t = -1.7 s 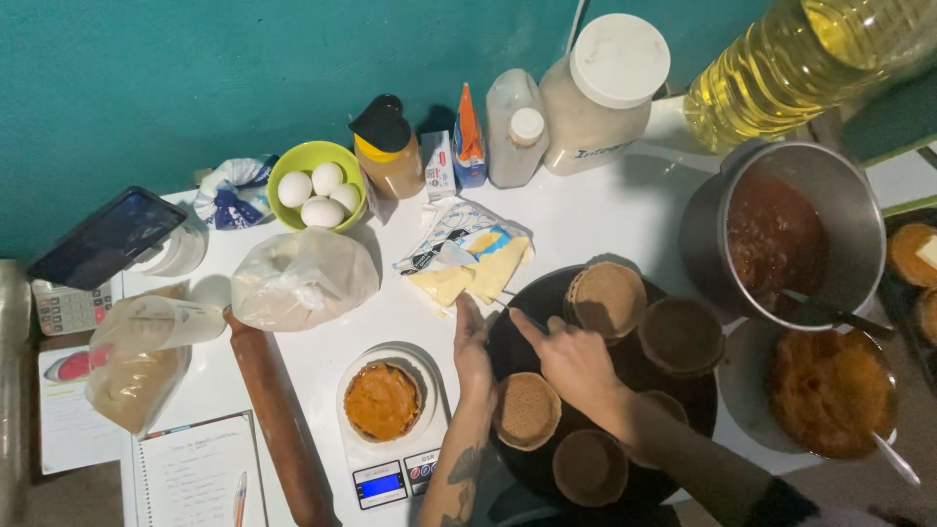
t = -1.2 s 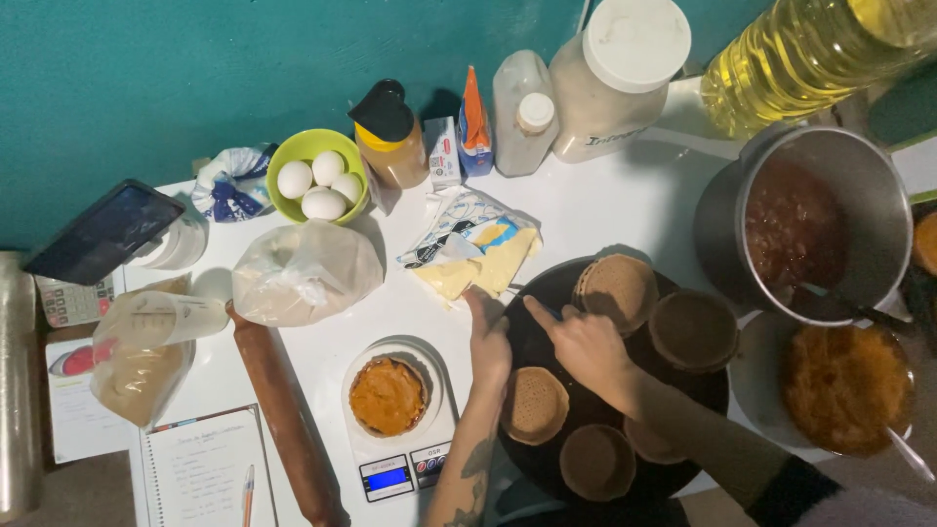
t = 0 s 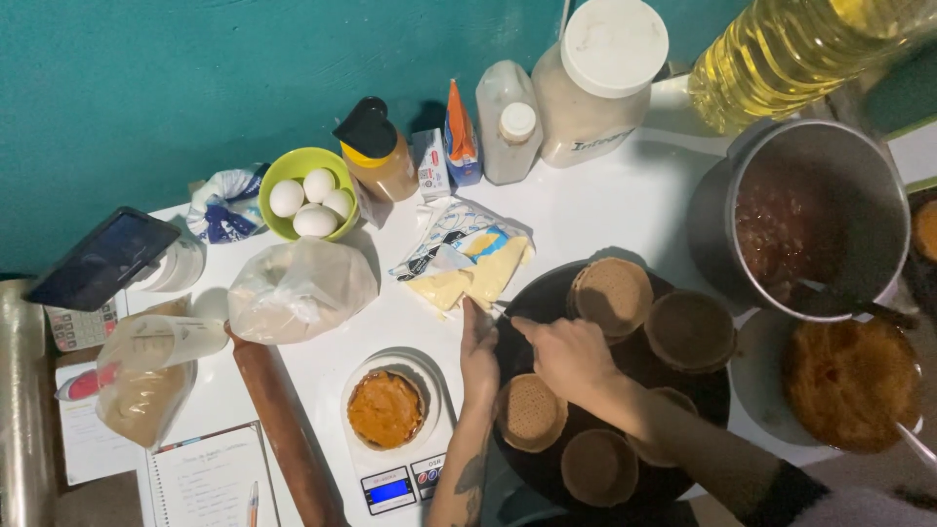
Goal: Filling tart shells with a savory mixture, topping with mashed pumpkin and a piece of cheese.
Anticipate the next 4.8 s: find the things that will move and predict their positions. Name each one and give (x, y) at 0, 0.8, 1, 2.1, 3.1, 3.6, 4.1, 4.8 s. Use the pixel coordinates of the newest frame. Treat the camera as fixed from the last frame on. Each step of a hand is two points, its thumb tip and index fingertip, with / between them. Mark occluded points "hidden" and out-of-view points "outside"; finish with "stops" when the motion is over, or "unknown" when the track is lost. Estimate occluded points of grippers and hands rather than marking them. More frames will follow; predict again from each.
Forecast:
blue-handled knife: (502, 312) (496, 332) (503, 347) (494, 336) (532, 370) (504, 381) (513, 368) (549, 338)
irregular cheese slice: hidden (470, 307) (468, 309) (464, 311) (448, 336) (446, 321) (447, 324) (447, 281)
left hand: (491, 334)/(467, 299) (483, 342)/(460, 310) (473, 344)/(458, 317) (457, 328)/(459, 308) (433, 366)/(455, 342) (472, 348)/(452, 320) (472, 348)/(452, 321) (453, 304)/(447, 279)
right hand: (541, 344)/(517, 316) (541, 383)/(512, 333) (539, 394)/(510, 346) (541, 390)/(510, 342) (570, 410)/(559, 375) (530, 421)/(517, 379) (530, 411)/(524, 371) (568, 381)/(561, 349)

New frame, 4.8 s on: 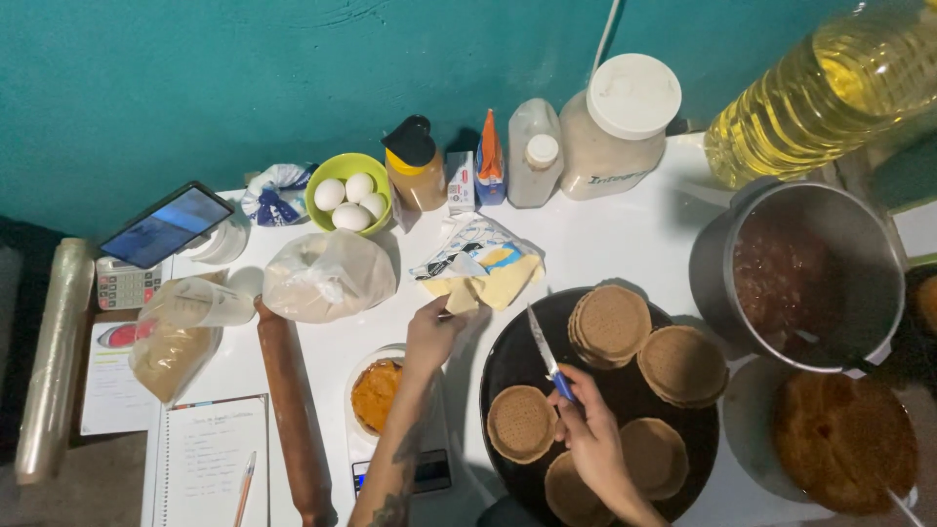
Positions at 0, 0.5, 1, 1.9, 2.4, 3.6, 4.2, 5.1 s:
blue-handled knife: (549, 359) (528, 341) (494, 321) (497, 316) (504, 322) (505, 313) (513, 317) (514, 323)
irregular cheese slice: (460, 297) (452, 271) stops
left hand: (463, 316)/(460, 293) (443, 275)/(435, 243) (477, 339)/(471, 315) (488, 327)/(473, 301) (491, 328)/(474, 301) (498, 324)/(480, 296) (495, 325)/(486, 297) (492, 321)/(477, 305)
right hand: (563, 403)/(559, 371) (549, 381)/(545, 346) (528, 365)/(510, 328) (537, 363)/(509, 322) (536, 357)/(507, 320) (534, 341)/(511, 304) (533, 358)/(518, 319) (536, 345)/(523, 327)

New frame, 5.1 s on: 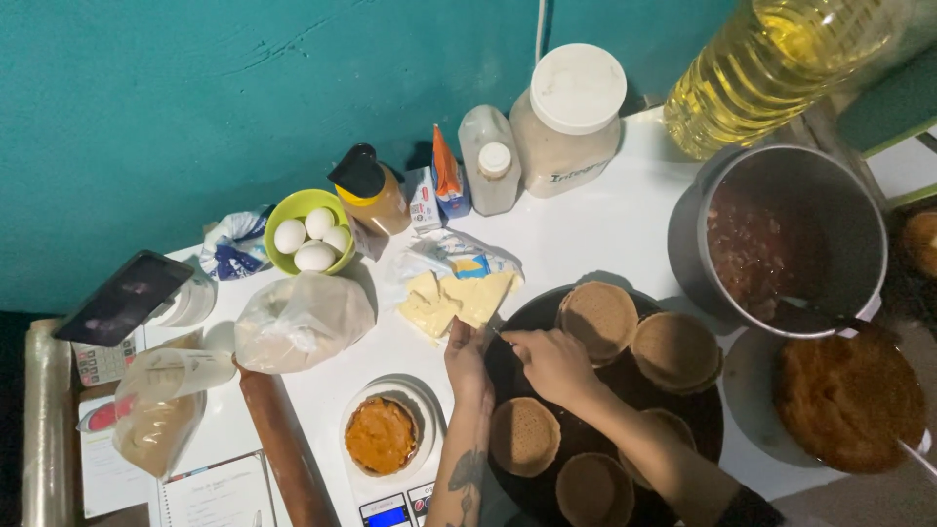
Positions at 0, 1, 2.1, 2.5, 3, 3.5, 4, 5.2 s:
blue-handled knife: (498, 332) (481, 356) (516, 399) (474, 394) (439, 367) (432, 285) (449, 270) outside
square cheese slice: hidden (454, 339) (459, 392) (464, 389) (442, 376) (402, 376) (371, 401) (306, 477)
small cheese piece: hidden hidden hidden hidden (459, 384) (434, 312) (442, 300) (420, 301)
left hand: (478, 331)/(462, 316) (450, 346)/(453, 342) (464, 429)/(461, 406) (469, 428)/(467, 398) (448, 395)/(447, 378) (383, 373)/(384, 371) (348, 409)/(347, 402) (272, 519)/(270, 512)
right hand: (523, 351)/(507, 334) (514, 407)/(494, 365) (525, 449)/(531, 422) (468, 442)/(465, 426) (449, 399)/(464, 411) (444, 307)/(462, 300) (451, 294)/(474, 288) outside/(444, 482)

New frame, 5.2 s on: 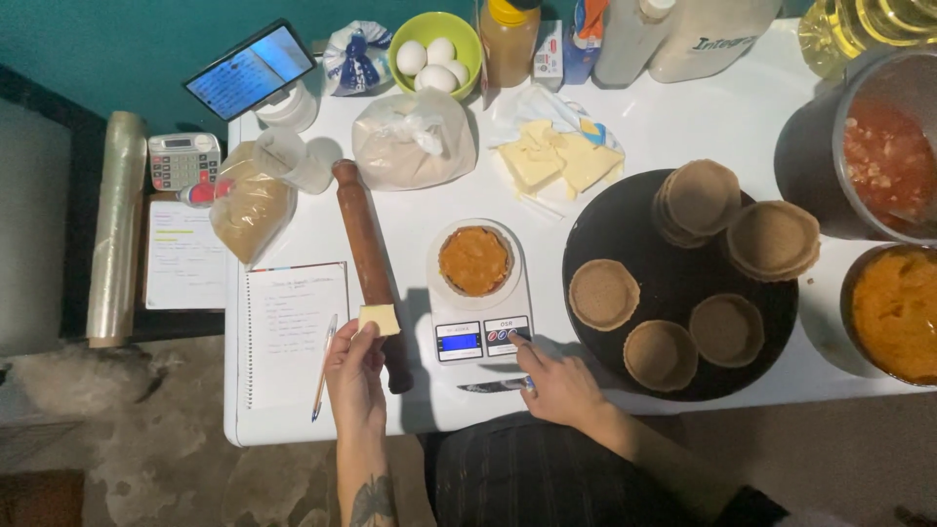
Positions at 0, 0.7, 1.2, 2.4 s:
blue-handled knife: (507, 385) (539, 345) (562, 330) (554, 216)
square cheese slice: (379, 319) (417, 294) (469, 264) (475, 258)
left hand: (370, 326)/(366, 321) (413, 303)/(407, 293) (476, 263)/(464, 253) (344, 304)/(352, 292)
right hand: (529, 387)/(519, 342) (538, 366)/(534, 329) (553, 354)/(561, 327) (525, 249)/(565, 224)

